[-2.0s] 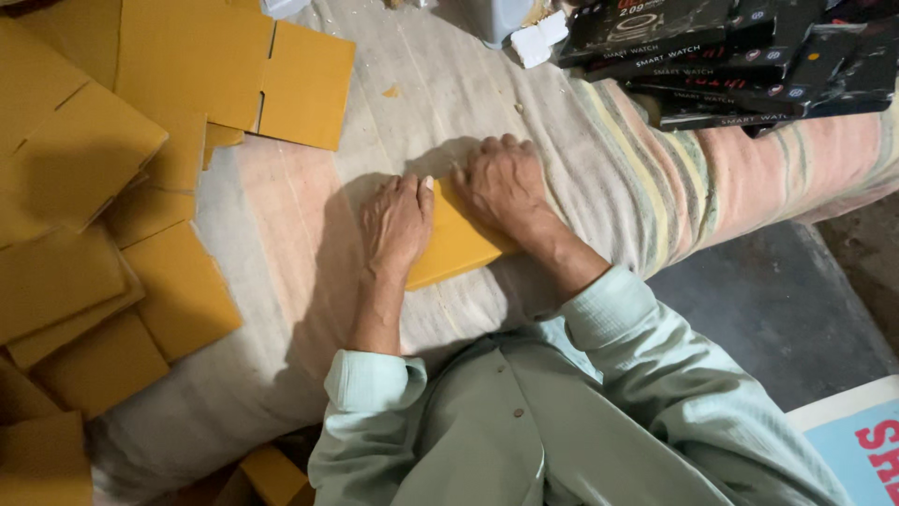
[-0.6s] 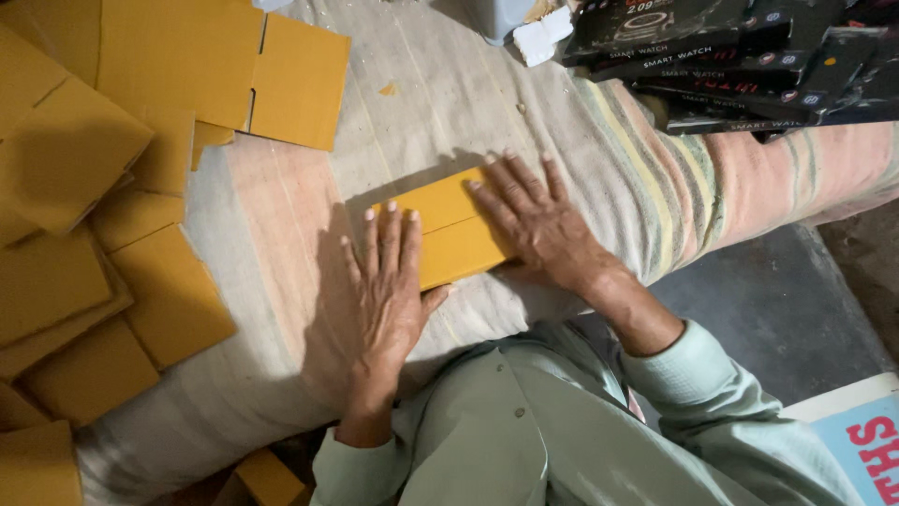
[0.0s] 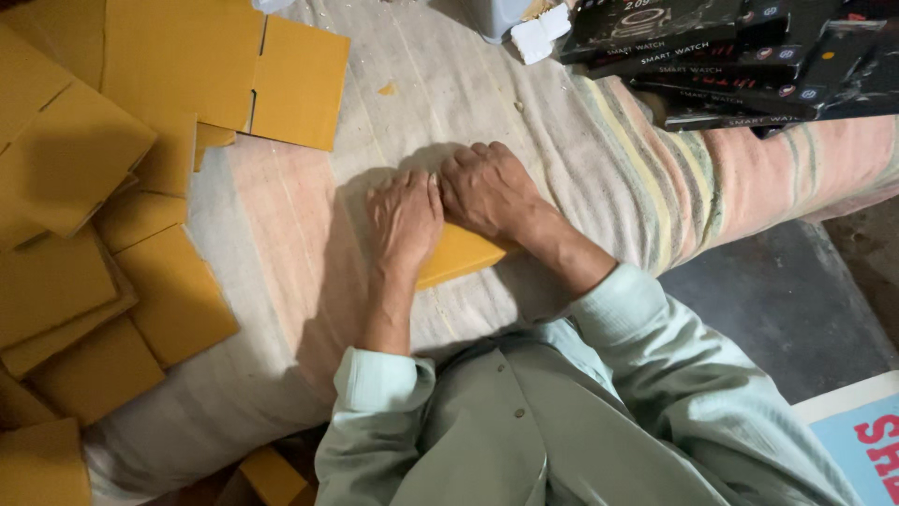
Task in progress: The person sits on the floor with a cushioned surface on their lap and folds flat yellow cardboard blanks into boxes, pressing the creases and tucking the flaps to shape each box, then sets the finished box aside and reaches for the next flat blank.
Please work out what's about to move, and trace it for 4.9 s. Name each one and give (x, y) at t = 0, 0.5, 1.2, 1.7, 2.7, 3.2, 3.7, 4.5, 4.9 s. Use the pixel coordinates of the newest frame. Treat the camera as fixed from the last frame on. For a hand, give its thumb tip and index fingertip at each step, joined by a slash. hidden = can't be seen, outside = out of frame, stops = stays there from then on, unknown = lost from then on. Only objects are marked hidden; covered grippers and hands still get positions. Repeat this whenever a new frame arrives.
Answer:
left hand: (436, 170)/(425, 177) (439, 191)/(430, 184) (425, 185)/(420, 185) (433, 189)/(425, 185) (446, 170)/(417, 177) (477, 253)/(431, 182) (463, 276)/(410, 224) (290, 161)/(258, 152) (285, 74)/(300, 88)
right hand: (431, 190)/(450, 181) (436, 195)/(439, 173) (427, 199)/(437, 183) (432, 198)/(434, 176) (421, 202)/(422, 173) (458, 256)/(467, 168) (507, 228)/(530, 176) (360, 486)/(288, 445) (455, 232)/(449, 190)

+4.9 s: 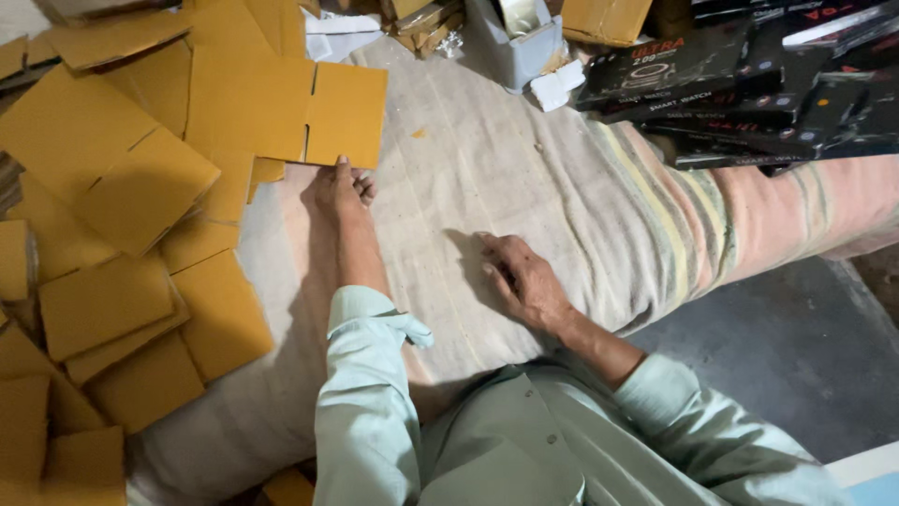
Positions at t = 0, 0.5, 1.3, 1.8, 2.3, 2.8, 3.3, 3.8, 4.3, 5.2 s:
yellow cardboard box blank: (288, 108) (475, 224) (457, 233) (471, 237) (466, 220) (469, 231) (471, 228) (472, 225) (471, 226) (471, 235)
left hand: (333, 122)/(344, 133) (526, 309)/(534, 308) (321, 248)/(360, 205) (292, 217)/(342, 167) (311, 265)/(344, 178) (429, 267)/(428, 248) (428, 227)/(381, 169) (396, 251)/(400, 197) (449, 237)/(403, 192) (451, 208)/(430, 177)
right hand: (479, 262)/(474, 223) (577, 208)/(616, 166) (546, 220)/(523, 192) (548, 350)/(596, 210) (556, 289)/(578, 149) (511, 269)/(512, 245) (531, 207)/(548, 144) (443, 232)/(475, 163) (485, 221)/(505, 163) (485, 190)/(488, 141)

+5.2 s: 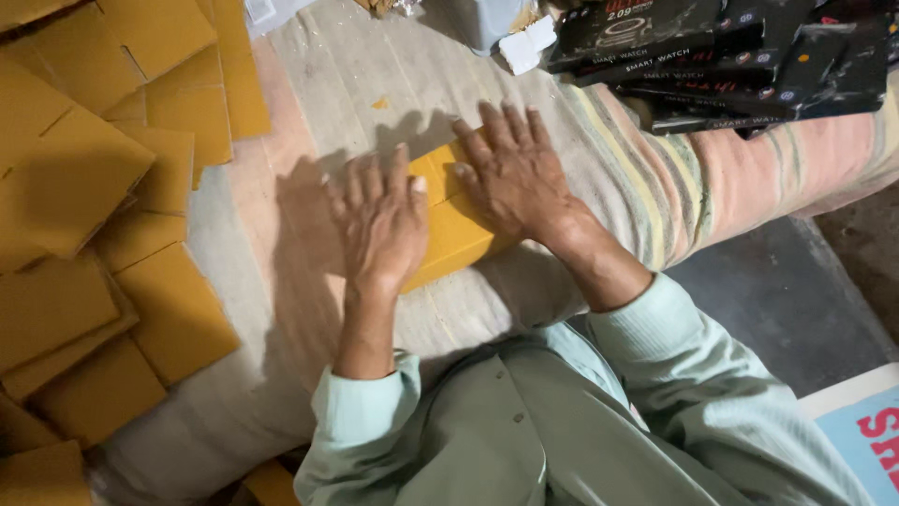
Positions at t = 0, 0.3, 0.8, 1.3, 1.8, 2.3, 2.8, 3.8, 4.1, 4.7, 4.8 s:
left hand: (419, 183)/(395, 151) (415, 174)/(385, 143) (403, 181)/(383, 166) (428, 178)/(412, 155) (403, 188)/(390, 184) (402, 179)/(388, 190) (402, 179)/(381, 191) (392, 183)/(375, 191) (388, 186)/(372, 188) (404, 191)/(371, 188) (389, 183)/(372, 192)
right hand: (454, 163)/(455, 109) (470, 165)/(472, 117) (473, 166)/(474, 117) (430, 179)/(451, 133) (415, 194)/(421, 155) (422, 173)/(448, 160) (440, 155)/(464, 141) (452, 159)/(467, 128) (451, 160)/(461, 127) (441, 166)/(472, 138) (443, 158)/(471, 138)

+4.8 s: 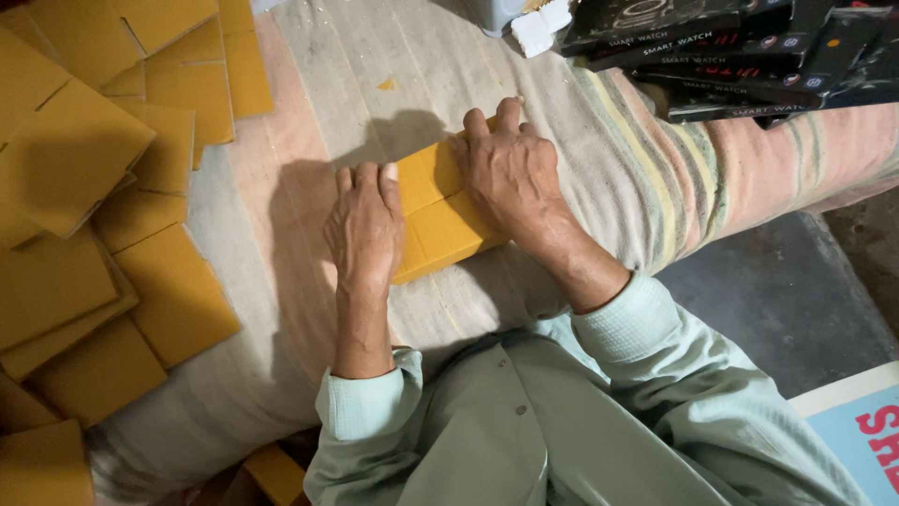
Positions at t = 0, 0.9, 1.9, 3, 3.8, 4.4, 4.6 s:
left hand: (396, 167)/(379, 176) (407, 193)/(386, 148) (420, 224)/(383, 180) (428, 230)/(387, 186) (435, 201)/(400, 161) (413, 207)/(384, 160) (422, 201)/(398, 149)
right hand: (451, 143)/(481, 122) (479, 137)/(478, 108) (467, 212)/(494, 133) (473, 212)/(504, 133) (463, 187)/(485, 124) (456, 180)/(475, 117) (420, 193)/(422, 139)

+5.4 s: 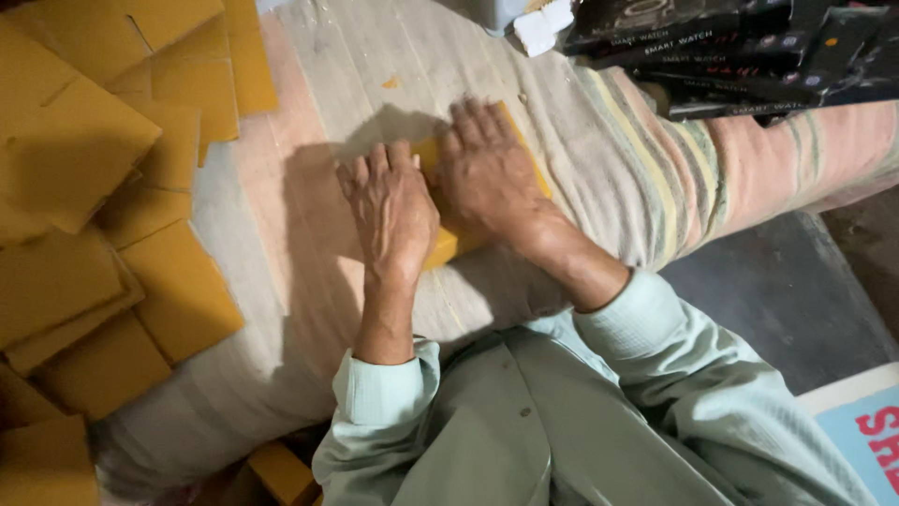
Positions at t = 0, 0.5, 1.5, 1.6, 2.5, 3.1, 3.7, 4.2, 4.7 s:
yellow cardboard box blank: (449, 188) (443, 196) (441, 194) (450, 188) (434, 135) (439, 163) (432, 162) (432, 162) (417, 145)
left hand: (412, 172)/(404, 156) (409, 169)/(389, 151) (399, 185)/(372, 153) (418, 177)/(393, 140) (412, 207)/(320, 153) (335, 207)/(315, 166) (368, 177)/(363, 143) (415, 219)/(322, 145) (393, 213)/(343, 137)
right hand: (438, 164)/(436, 115) (433, 159)/(439, 112) (461, 153)/(464, 107) (437, 168)/(434, 121) (501, 165)/(518, 81) (516, 208)/(517, 144) (507, 239)/(514, 143) (497, 174)/(502, 123) (517, 182)/(497, 140)

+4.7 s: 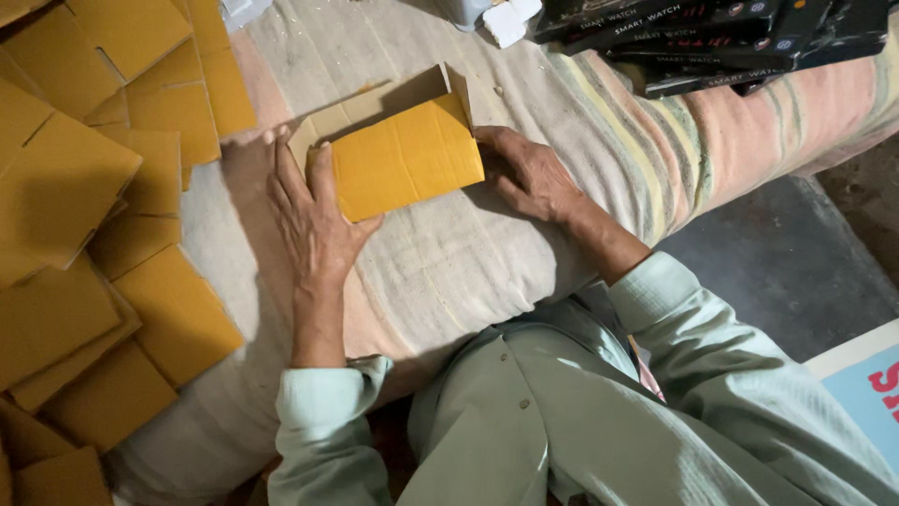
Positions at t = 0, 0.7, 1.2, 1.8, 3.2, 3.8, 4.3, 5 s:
yellow cardboard box blank: (396, 148) (415, 166) (411, 168) (399, 180) (397, 185) stops
left hand: (380, 217)/(321, 147) (434, 252)/(371, 204) (452, 230)/(422, 202) (409, 218)/(424, 196) (401, 202)/(392, 164) (385, 252)/(364, 233) (372, 213)/(300, 187) (366, 214)/(351, 166)
right hand: (499, 175)/(475, 135) (479, 148)/(483, 102) (491, 149)/(491, 109) (469, 149)/(470, 126) (451, 221)/(453, 195) (458, 230)/(457, 217) (474, 180)/(466, 125) (408, 202)/(435, 126)

